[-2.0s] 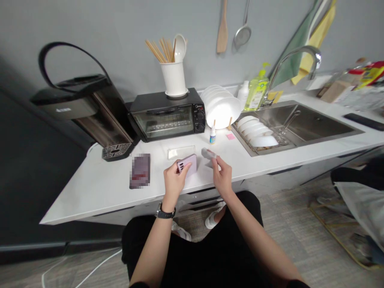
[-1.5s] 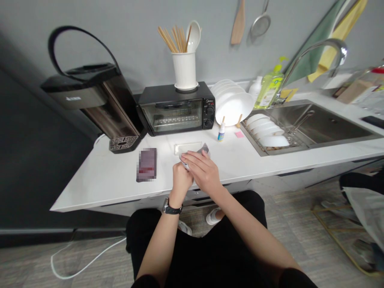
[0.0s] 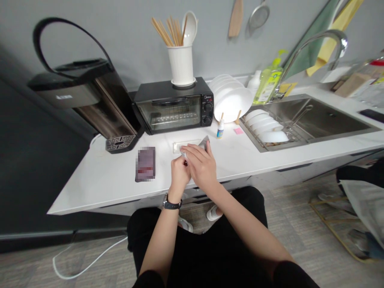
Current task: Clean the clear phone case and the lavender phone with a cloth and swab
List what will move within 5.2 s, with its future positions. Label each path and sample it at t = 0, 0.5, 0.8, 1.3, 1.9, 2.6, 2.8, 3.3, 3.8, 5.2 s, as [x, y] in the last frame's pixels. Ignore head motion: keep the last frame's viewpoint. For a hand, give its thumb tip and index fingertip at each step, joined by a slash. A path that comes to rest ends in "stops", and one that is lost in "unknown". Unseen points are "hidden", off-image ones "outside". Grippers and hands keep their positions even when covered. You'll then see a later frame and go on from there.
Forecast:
lavender smartphone: [187, 162] [193, 156] [184, 160] [192, 157] [188, 163] [191, 162] [192, 162] [187, 163] [195, 160] [196, 160]
small grey cleaning cloth: [202, 145] [202, 147] [202, 144] [200, 147] [204, 145] [204, 147] [207, 146] [206, 146] [200, 151] [198, 153]
left hand: [191, 158]/[188, 168] [198, 157]/[194, 162] [192, 158]/[190, 166] [197, 156]/[192, 165] [195, 160]/[190, 170] unknown
right hand: [188, 158]/[178, 151] [204, 152]/[196, 141] [187, 160]/[178, 152] [203, 152]/[194, 143] [192, 162]/[181, 155] [189, 162]/[178, 155] [199, 161]/[187, 153] [191, 162]/[180, 154] [203, 158]/[193, 148] [204, 158]/[193, 150]

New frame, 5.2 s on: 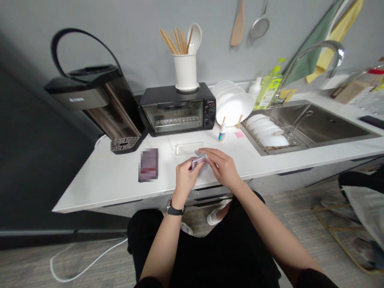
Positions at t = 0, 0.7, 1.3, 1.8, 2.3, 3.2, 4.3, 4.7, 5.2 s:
small grey cleaning cloth: [201, 154] [203, 154] [196, 157] [204, 157] [210, 157] [202, 173] [203, 175] [207, 159] [195, 155]
left hand: [203, 162]/[199, 168] [203, 162]/[200, 168] [200, 163]/[196, 171] [202, 160]/[198, 160] [201, 143]/[205, 143] [187, 154]/[194, 146] [188, 154]/[199, 148] [192, 153]/[205, 148] [190, 154]/[201, 148]
right hand: [206, 160]/[196, 152] [208, 159]/[199, 150] [202, 162]/[191, 153] [209, 164]/[207, 173] [210, 165]/[201, 167] [190, 198]/[189, 174] [195, 199]/[192, 178] [197, 175]/[202, 157] [188, 176]/[190, 158]

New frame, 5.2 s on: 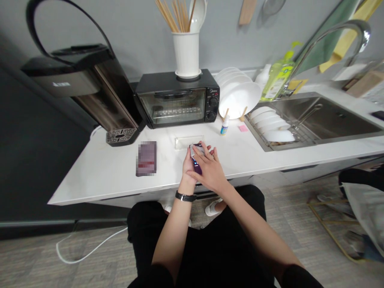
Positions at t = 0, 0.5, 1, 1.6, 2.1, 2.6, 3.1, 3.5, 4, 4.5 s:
small grey cleaning cloth: [196, 150] [206, 165] [199, 148] [206, 170] [201, 149] [204, 174] [201, 148] [198, 159] [209, 156] [198, 150]
right hand: [187, 172]/[189, 153] [200, 182]/[201, 161] [188, 163]/[191, 148] [199, 191]/[199, 168] [190, 163]/[193, 149] [195, 196]/[194, 172] [191, 162]/[195, 149] [188, 180]/[191, 164] [198, 177]/[203, 160] [185, 172]/[190, 154]

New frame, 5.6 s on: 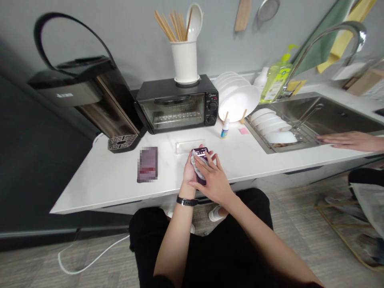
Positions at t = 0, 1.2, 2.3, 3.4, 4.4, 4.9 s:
small grey cleaning cloth: [198, 164] [197, 166] [196, 160] [197, 165] [197, 157] [209, 164]
right hand: [189, 182]/[192, 160] [189, 181]/[191, 161] [187, 179]/[191, 158] [189, 187]/[191, 165] [187, 180]/[191, 160] [201, 184]/[205, 164]

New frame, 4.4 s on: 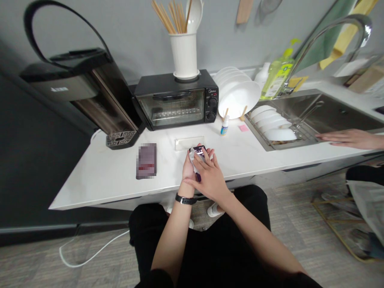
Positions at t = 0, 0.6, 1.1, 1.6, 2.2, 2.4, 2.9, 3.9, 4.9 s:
small grey cleaning cloth: [196, 154] [208, 161] [198, 167] [210, 159] [199, 174] [208, 169] [200, 153] [194, 159] [198, 167]
right hand: [186, 177]/[190, 157] [200, 181]/[204, 161] [189, 190]/[191, 167] [200, 175]/[206, 157] [192, 200]/[194, 175] [198, 191]/[202, 169] [189, 172]/[195, 153] [188, 175]/[192, 157] [195, 176]/[192, 161]

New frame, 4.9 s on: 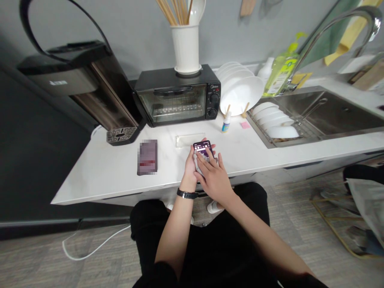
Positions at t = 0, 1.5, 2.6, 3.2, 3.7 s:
lavender smartphone: [204, 156] [204, 159] [180, 135] [191, 139] [193, 140]
small grey cleaning cloth: [199, 163] [237, 175] hidden hidden hidden
left hand: [194, 146]/[205, 140] [192, 143]/[205, 140] [182, 146]/[179, 128] [190, 147]/[198, 135] [191, 149]/[199, 140]
right hand: [196, 173]/[193, 158] [243, 181]/[240, 173] [213, 136]/[211, 140] [199, 148]/[200, 134] [200, 149]/[198, 136]

